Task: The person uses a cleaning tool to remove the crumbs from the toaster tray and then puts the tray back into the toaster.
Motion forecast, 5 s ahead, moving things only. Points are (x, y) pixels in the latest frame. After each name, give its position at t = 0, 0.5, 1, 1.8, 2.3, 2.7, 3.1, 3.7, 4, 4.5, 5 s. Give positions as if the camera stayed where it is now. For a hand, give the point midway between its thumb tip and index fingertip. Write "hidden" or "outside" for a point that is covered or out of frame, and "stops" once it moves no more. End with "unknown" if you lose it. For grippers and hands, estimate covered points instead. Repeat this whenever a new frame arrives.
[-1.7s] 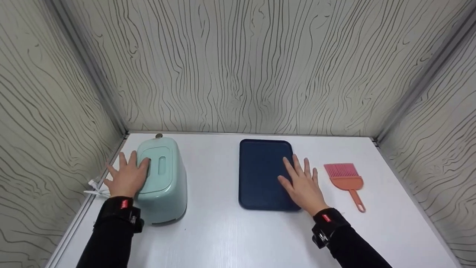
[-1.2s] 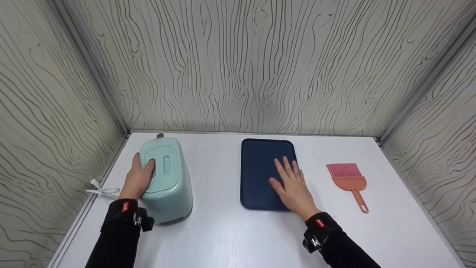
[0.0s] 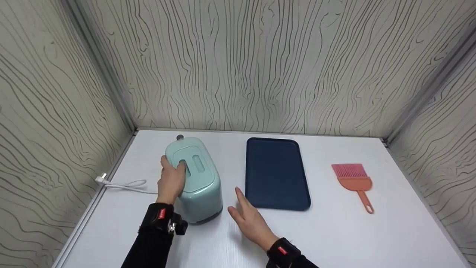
mint green toaster: (195, 180) (200, 179) (203, 176) (206, 174) (207, 171) (211, 168) stops
left hand: (177, 165) (182, 166) (186, 163) (189, 161) (190, 158) stops

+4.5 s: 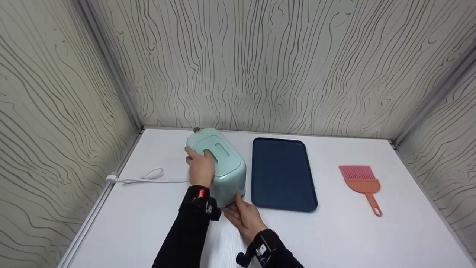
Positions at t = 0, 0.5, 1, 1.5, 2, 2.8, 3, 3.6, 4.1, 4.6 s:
metal crumb tray: hidden (236, 204) (235, 204) (235, 205) (237, 207) (238, 208) (238, 209) (240, 211) (241, 213) (243, 216)
right hand: (239, 205) (240, 209) (243, 209) (242, 212) (245, 214) (248, 217) (248, 218) (251, 222) (254, 227) (256, 231)

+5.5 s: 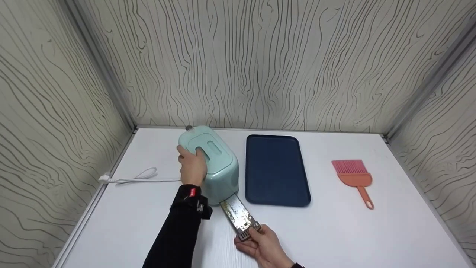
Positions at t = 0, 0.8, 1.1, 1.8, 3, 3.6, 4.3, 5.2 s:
metal crumb tray: (240, 216) (244, 219) (244, 219) (255, 216) (276, 188) stops
right hand: (256, 235) (262, 242) (263, 243) (275, 240) (293, 212) (291, 212) (291, 211) (286, 214)

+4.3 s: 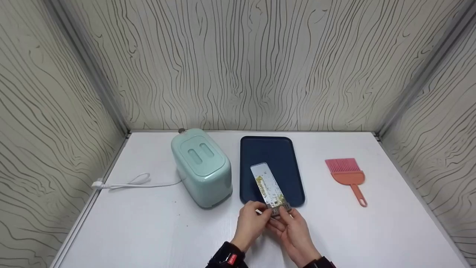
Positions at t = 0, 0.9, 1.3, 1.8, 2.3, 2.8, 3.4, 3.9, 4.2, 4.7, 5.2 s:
left hand: (276, 217) (272, 213) (269, 212) (266, 207) (267, 205) (265, 205) (263, 204) (262, 204) (259, 202) stops
right hand: (286, 212) (281, 214) (283, 214) (279, 217) (278, 215) (275, 216) (271, 219) (274, 220) (287, 214) (285, 225) (286, 234)

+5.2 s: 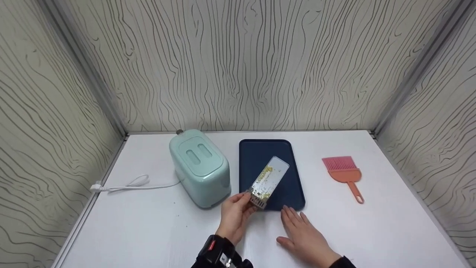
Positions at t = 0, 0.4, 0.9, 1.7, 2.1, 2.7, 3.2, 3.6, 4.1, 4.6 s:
dark blue plastic tray: (271, 174) (273, 185) (275, 195) stops
orange hand brush with pink bristles: (344, 174) (344, 174) (344, 174) (344, 174) (344, 174) (346, 178) (347, 191) (346, 193) (345, 193) (347, 188)
right hand: (284, 232) (289, 246) (293, 259) (342, 196) (363, 189) (357, 205) (359, 222) (366, 223) (367, 227) (376, 209)

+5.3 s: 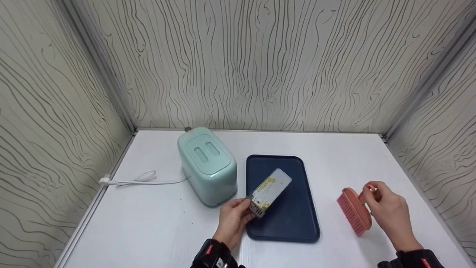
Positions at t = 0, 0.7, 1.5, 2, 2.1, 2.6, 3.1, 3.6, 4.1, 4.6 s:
orange hand brush with pink bristles: (358, 208) (358, 206) (288, 173) (268, 171) (267, 171) (279, 170) (294, 166) (298, 164) (300, 161) (280, 170)
right hand: (370, 196) (367, 200) (304, 165) (284, 163) (283, 163) (293, 162) (307, 159) (311, 158) (315, 156) (297, 162)

